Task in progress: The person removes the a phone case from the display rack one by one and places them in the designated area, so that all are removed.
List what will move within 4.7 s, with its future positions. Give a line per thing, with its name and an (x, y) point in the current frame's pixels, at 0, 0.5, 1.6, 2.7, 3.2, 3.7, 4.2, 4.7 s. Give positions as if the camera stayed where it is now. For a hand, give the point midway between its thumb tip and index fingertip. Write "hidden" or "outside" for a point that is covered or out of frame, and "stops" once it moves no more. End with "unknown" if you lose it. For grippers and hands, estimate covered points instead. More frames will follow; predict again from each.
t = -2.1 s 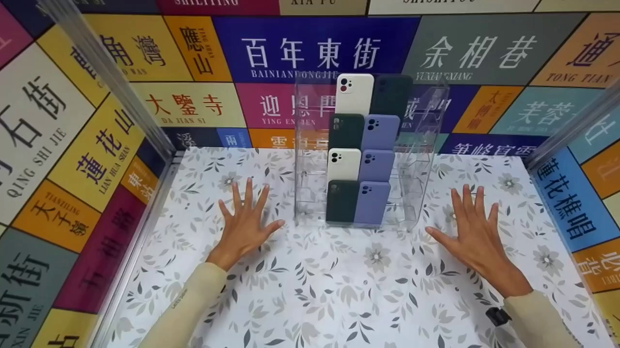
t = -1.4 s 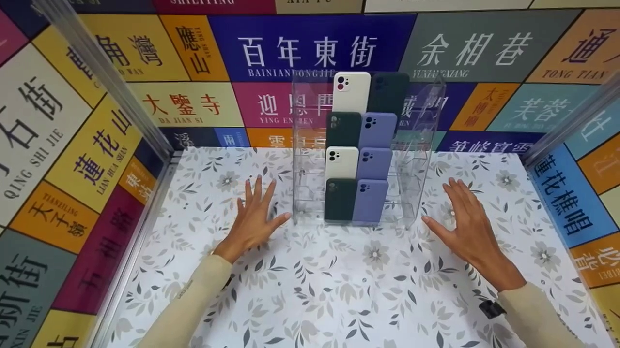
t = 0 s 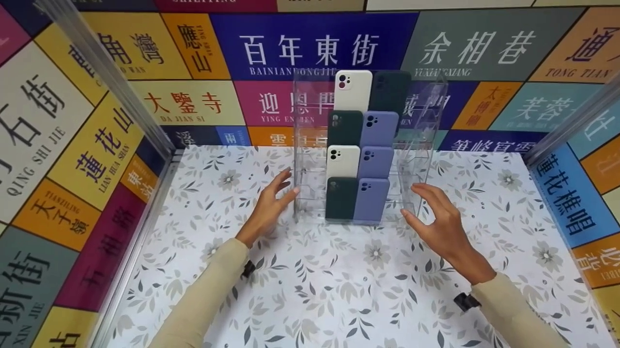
purple phone case: (371, 200) (371, 200) (371, 200) (371, 201) (378, 197) (383, 198) (372, 210) (357, 222)
left hand: (300, 173) (300, 166) (307, 164) stops
right hand: (412, 196) (401, 195) (395, 190) (390, 185) (398, 183) (406, 184) (393, 196) (378, 203)

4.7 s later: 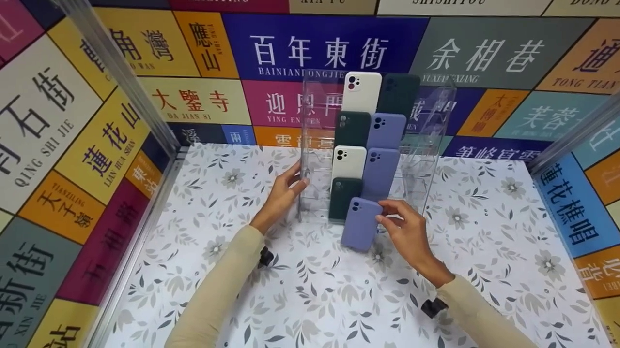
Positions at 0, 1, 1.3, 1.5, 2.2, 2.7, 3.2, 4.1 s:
purple phone case: (360, 224) (330, 245) (324, 248) (319, 251) (304, 252) (302, 252) stops
right hand: (382, 206) (352, 220) (345, 223) (339, 224) (322, 224) (320, 225) (318, 225) (343, 226)

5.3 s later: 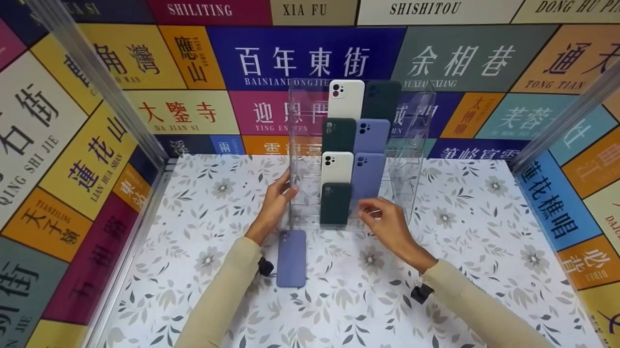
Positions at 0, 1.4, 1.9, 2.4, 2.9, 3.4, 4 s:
dark green phone case: (335, 204) (335, 204) (335, 204) (337, 203) (344, 203) (346, 219) (340, 238)
right hand: (364, 204) (355, 186) (352, 187) (356, 186) (364, 184) (366, 196) (360, 212)

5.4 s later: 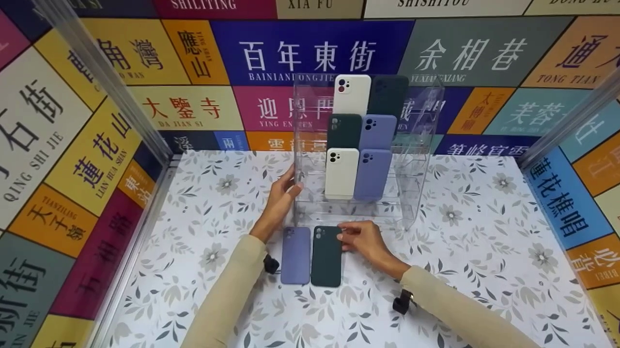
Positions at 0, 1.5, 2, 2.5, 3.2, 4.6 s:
right hand: (344, 227) (333, 229) (337, 227) (356, 215) (382, 193) (395, 154)

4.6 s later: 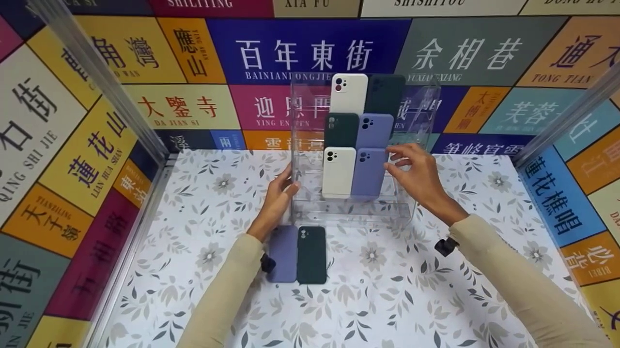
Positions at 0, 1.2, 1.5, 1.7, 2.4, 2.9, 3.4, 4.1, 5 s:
purple phone case: (369, 172) (378, 173) (378, 184) (377, 192) (368, 221) (358, 239) (351, 249) (344, 253) (341, 255)
right hand: (391, 153) (403, 155) (403, 166) (401, 173) (389, 199) (378, 213) (370, 220) (362, 224) (357, 227)

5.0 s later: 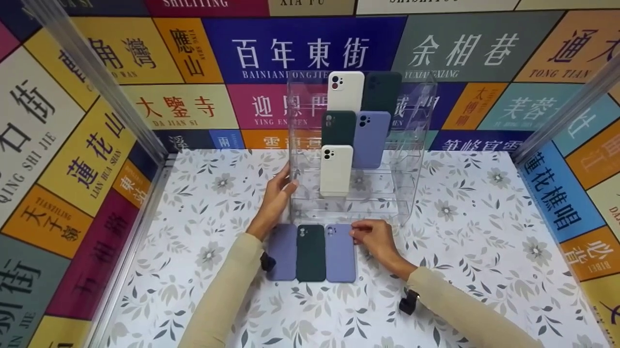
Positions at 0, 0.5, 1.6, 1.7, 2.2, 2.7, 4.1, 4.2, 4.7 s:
right hand: (356, 225) (355, 226) (370, 206) (372, 203) (375, 186) (371, 163) (353, 152) (354, 153) (363, 151)

